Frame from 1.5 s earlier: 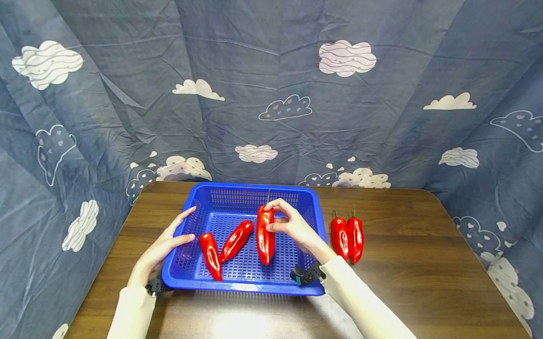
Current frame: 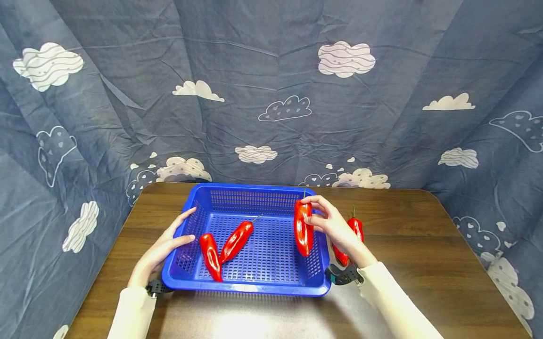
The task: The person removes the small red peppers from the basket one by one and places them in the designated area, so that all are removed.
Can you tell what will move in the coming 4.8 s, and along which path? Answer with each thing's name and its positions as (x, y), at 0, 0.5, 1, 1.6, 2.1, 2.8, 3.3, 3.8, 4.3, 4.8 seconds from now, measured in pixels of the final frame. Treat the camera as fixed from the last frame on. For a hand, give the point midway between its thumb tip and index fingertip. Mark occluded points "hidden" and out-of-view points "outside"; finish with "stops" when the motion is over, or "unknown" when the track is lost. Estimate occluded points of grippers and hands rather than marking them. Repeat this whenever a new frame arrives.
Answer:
small red pepper: (303, 228) (316, 228) (329, 228) (341, 230) (351, 232) (364, 234) (370, 236) (375, 238) (373, 240) (369, 239)
right hand: (311, 209) (323, 209) (335, 209) (347, 211) (356, 214) (370, 216) (377, 218) (381, 222) (381, 225) (377, 225)

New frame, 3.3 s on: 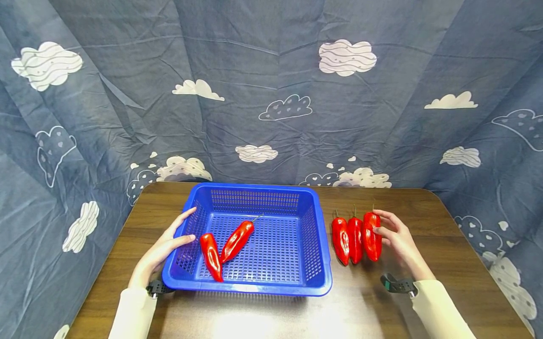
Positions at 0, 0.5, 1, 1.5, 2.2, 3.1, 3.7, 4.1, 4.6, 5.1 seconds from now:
right hand: (379, 217) (382, 221) (382, 224) (378, 224) (383, 222) (372, 214) (358, 214) (342, 211) (324, 211) (307, 211)

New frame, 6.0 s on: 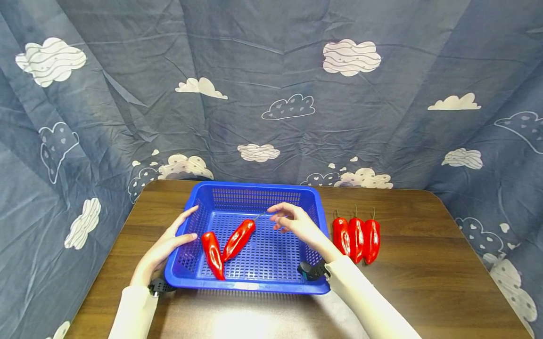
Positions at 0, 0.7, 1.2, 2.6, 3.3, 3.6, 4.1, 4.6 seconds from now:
small red pepper: (238, 239) (238, 239) (238, 239) (238, 241) (244, 236) (247, 233) (255, 229) (267, 225)
right hand: (279, 215) (265, 219) (257, 222) (252, 229) (253, 222) (254, 218) (260, 213) (270, 208)

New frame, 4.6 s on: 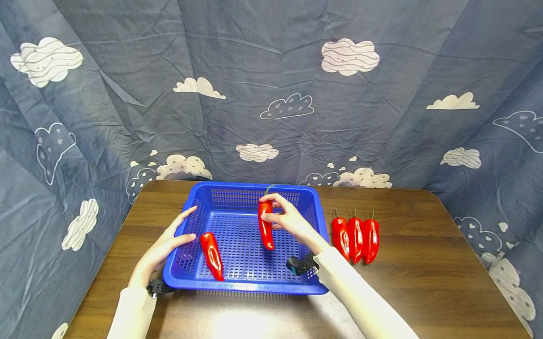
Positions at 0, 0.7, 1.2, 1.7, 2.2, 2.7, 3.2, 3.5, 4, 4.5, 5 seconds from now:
small red pepper: (266, 225) (281, 223) (293, 222) (306, 221) (319, 220) (333, 220) (344, 224) (351, 226) (363, 229) (371, 232) (377, 234)
right hand: (269, 209) (285, 205) (297, 205) (312, 202) (325, 201) (339, 203) (351, 206) (358, 209) (368, 212) (376, 215) (381, 216)

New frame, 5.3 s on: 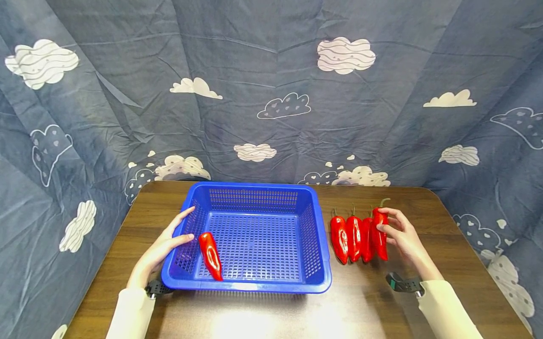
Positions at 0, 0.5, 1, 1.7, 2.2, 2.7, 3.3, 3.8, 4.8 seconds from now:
right hand: (383, 216) (390, 217) (390, 221) (388, 225) (389, 225) (396, 222) (384, 212) (361, 208) (317, 208)

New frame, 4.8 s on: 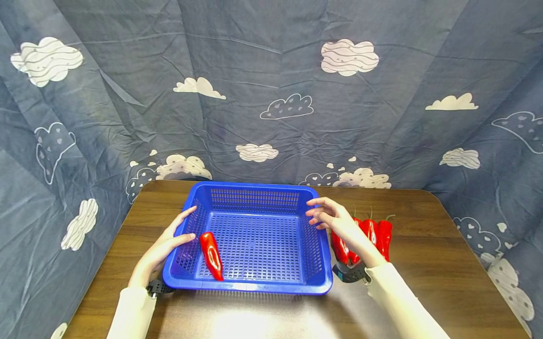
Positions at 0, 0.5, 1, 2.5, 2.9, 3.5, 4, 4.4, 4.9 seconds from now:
right hand: (318, 208) (299, 212) (281, 218) (247, 231) (239, 236) (227, 243) (221, 248) stops

